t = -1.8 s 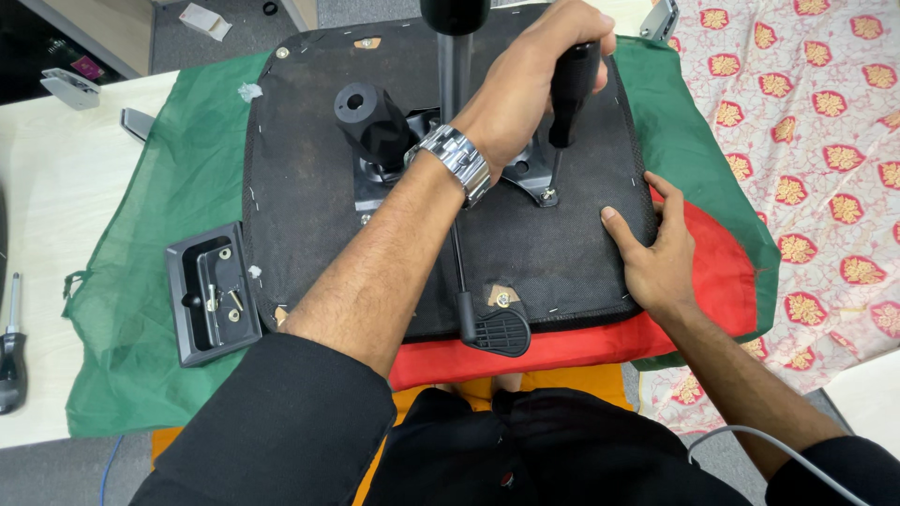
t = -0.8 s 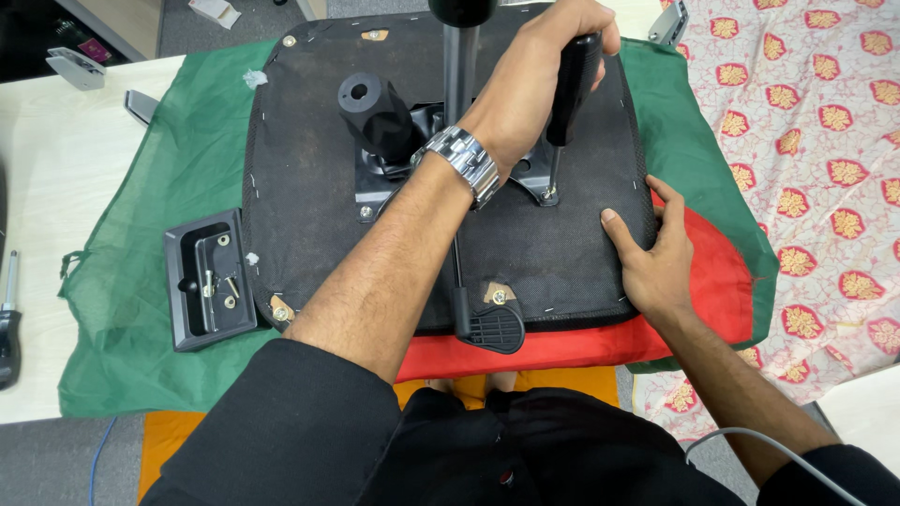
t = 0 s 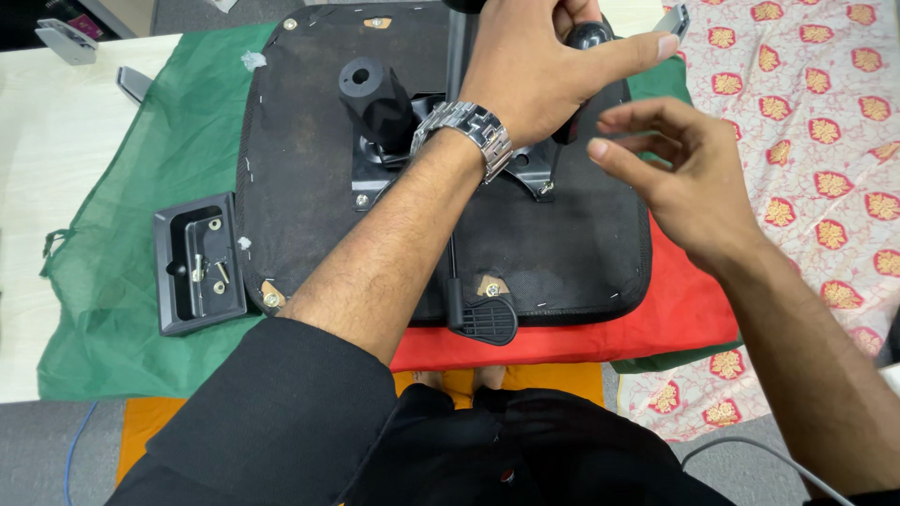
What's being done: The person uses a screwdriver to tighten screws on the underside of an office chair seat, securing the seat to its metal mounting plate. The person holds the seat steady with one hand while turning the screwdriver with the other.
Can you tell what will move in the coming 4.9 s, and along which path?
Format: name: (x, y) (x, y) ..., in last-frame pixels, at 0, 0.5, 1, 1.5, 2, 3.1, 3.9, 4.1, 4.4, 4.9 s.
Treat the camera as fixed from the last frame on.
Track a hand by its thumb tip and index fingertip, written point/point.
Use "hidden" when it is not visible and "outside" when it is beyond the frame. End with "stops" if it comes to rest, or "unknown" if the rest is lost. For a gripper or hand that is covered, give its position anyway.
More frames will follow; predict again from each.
black-handled screwdriver: (570, 115) (614, 87) (618, 86) (599, 112) (608, 127) (592, 103) (594, 99) (608, 106) (600, 106) (565, 88)
left hand: (668, 47)/(581, 55) (718, 64)/(623, 60) (411, 178)/(383, 170) (420, 272)/(348, 180) stops
right hand: (600, 162)/(609, 133) (581, 115)/(601, 97) (611, 65)/(652, 19) (584, 72)/(620, 86) (625, 132)/(610, 107) outside/(623, 20) outside/(624, 19) outside/(648, 58) outside/(642, 39) (564, 33)/outside

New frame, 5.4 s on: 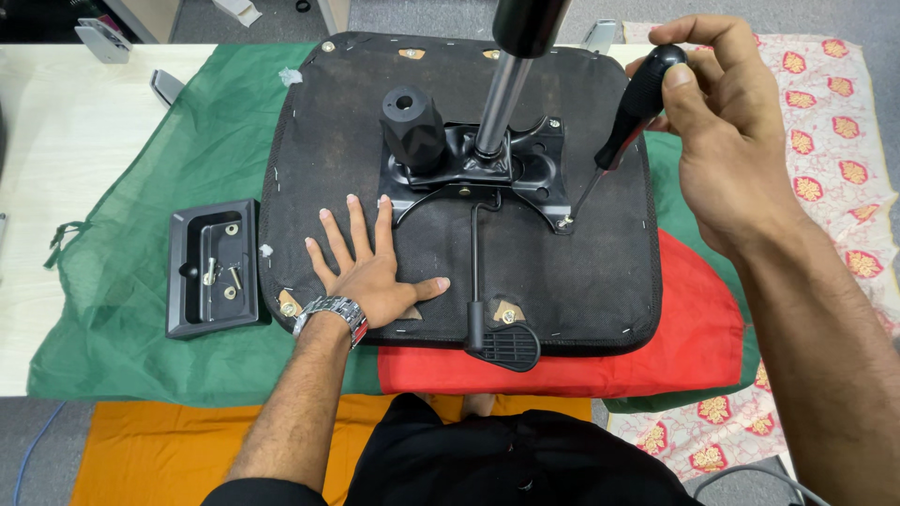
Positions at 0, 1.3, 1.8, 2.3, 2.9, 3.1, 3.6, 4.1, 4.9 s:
black-handled screwdriver: (623, 134) (636, 150) (637, 143) (648, 165) (642, 162) (640, 155) (632, 139) (633, 181) (652, 174)
right hand: (674, 70)/(664, 40) (643, 124)/(674, 92) (679, 116)/(686, 67) (673, 93)/(695, 102) (652, 99)/(698, 110) (650, 93)/(678, 102) (676, 70)/(671, 63) (652, 82)/(661, 99) (635, 172)/(683, 139)

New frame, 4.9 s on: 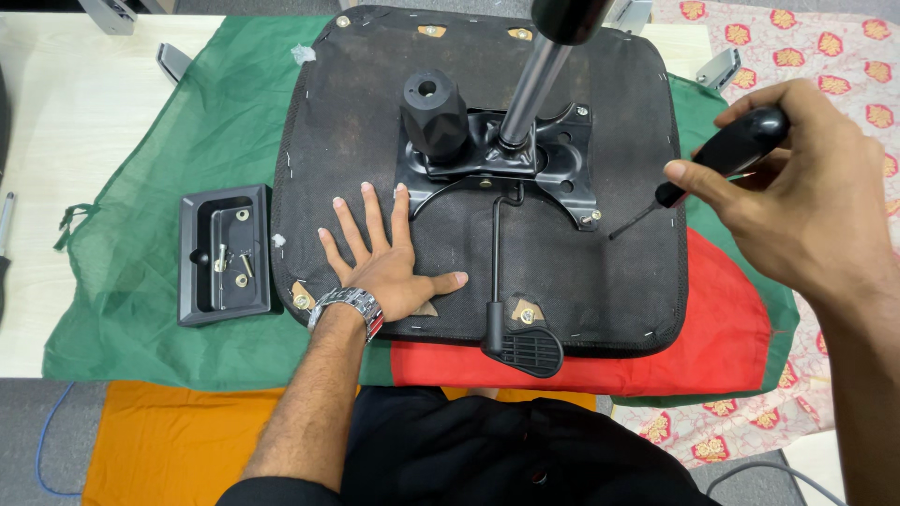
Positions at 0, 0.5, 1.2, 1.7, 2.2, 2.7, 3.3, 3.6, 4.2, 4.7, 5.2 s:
black-handled screwdriver: (697, 171) (736, 155) (706, 146) (702, 142) (664, 163) (674, 167) (680, 163) (684, 164) (697, 140) (697, 137) (699, 144)
right hand: (678, 169)/(737, 133) (732, 140)/(799, 113) (702, 146)/(767, 83) (729, 83)/(757, 82) (684, 139)/(711, 97) (681, 154)/(692, 126) (672, 160)/(713, 120) (679, 159)/(720, 118) (695, 135)/(743, 89) (696, 130)/(747, 83) (694, 141)/(739, 95)

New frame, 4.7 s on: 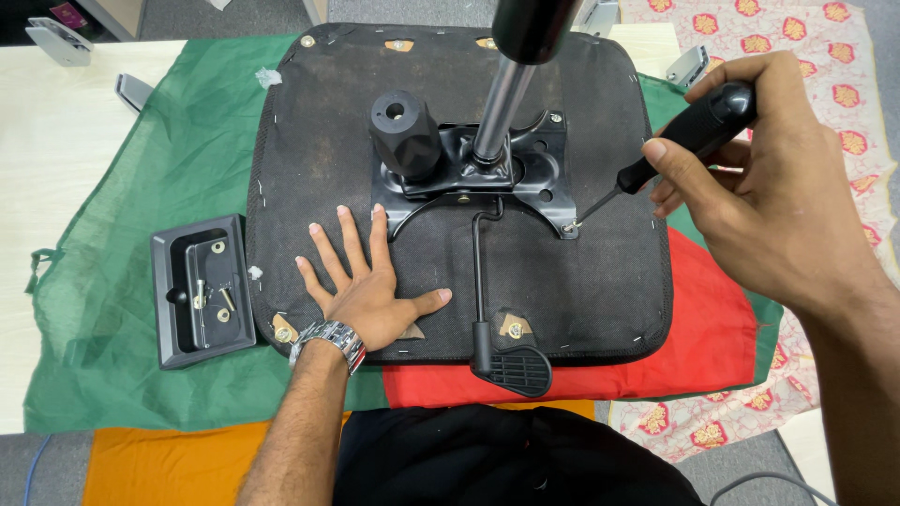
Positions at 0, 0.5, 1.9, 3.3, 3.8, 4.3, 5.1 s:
black-handled screwdriver: (661, 155) (663, 161) (689, 164) (696, 189) (713, 195) (721, 192) (696, 180)
right hand: (659, 148)/(705, 100) (659, 158)/(699, 110) (697, 145)/(748, 101) (681, 177)/(719, 144) (697, 184)/(741, 151) (705, 178)/(745, 149) (675, 165)/(691, 164)

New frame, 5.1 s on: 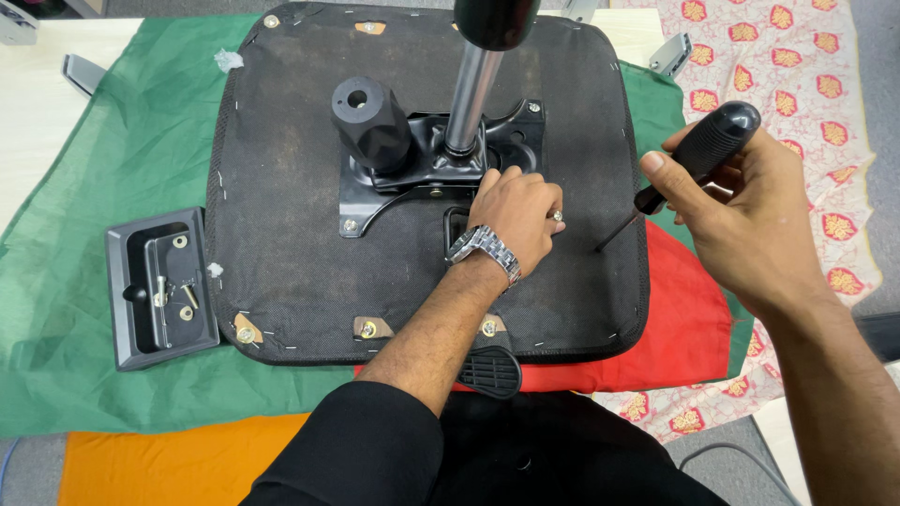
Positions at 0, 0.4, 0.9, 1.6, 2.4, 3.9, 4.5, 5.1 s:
black-handled screwdriver: (671, 180) (690, 204) (650, 253) (600, 267) (503, 246) (602, 220) (623, 201) (545, 182)
silver screw: (557, 216) (565, 194) (545, 230) (518, 223) (183, 272) hidden (170, 300) (170, 300)
left hand: (565, 224)/(553, 222) (582, 211)/(550, 206) (559, 244)/(543, 230) (512, 233)/(511, 215) (181, 285)/(177, 287) (182, 284)/(158, 285) (419, 268)/(396, 229) (363, 284)/(324, 242)
right hand: (649, 164)/(666, 163) (643, 188)/(664, 198) (574, 239)/(574, 232) (541, 224)/(536, 230) (451, 250)/(471, 264) (572, 220)/(589, 204) (616, 192)/(662, 143) (558, 169)/(606, 126)

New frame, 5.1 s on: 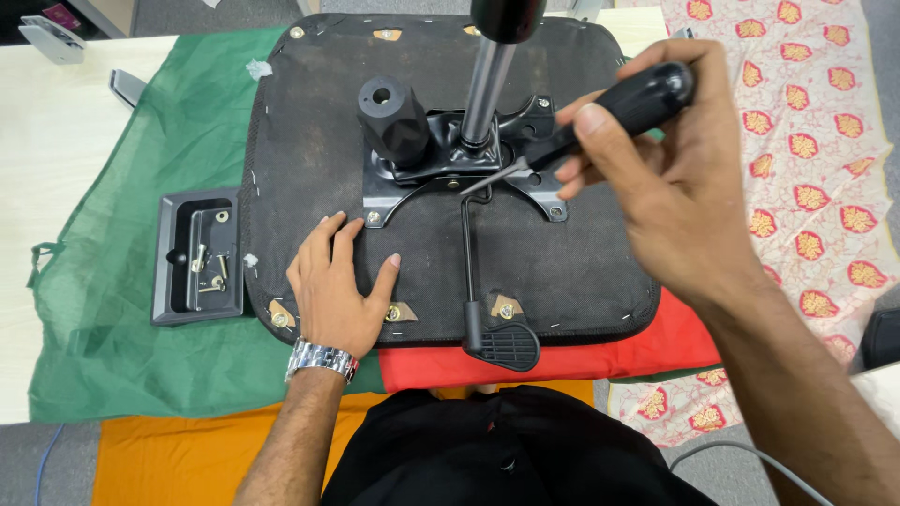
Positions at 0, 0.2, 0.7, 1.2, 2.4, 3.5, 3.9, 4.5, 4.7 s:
black-handled screwdriver: (577, 135) (468, 159) (392, 169) (367, 177) (312, 185) (356, 170) (361, 178) (340, 178) (327, 175)
right hand: (589, 120)/(630, 81) (472, 144)/(494, 105) (379, 179)/(392, 133) (350, 184)/(363, 139) (303, 209)/(290, 171) (343, 163)/(391, 142) (352, 179)/(403, 160) (338, 187)/(352, 143) (338, 187)/(316, 149)

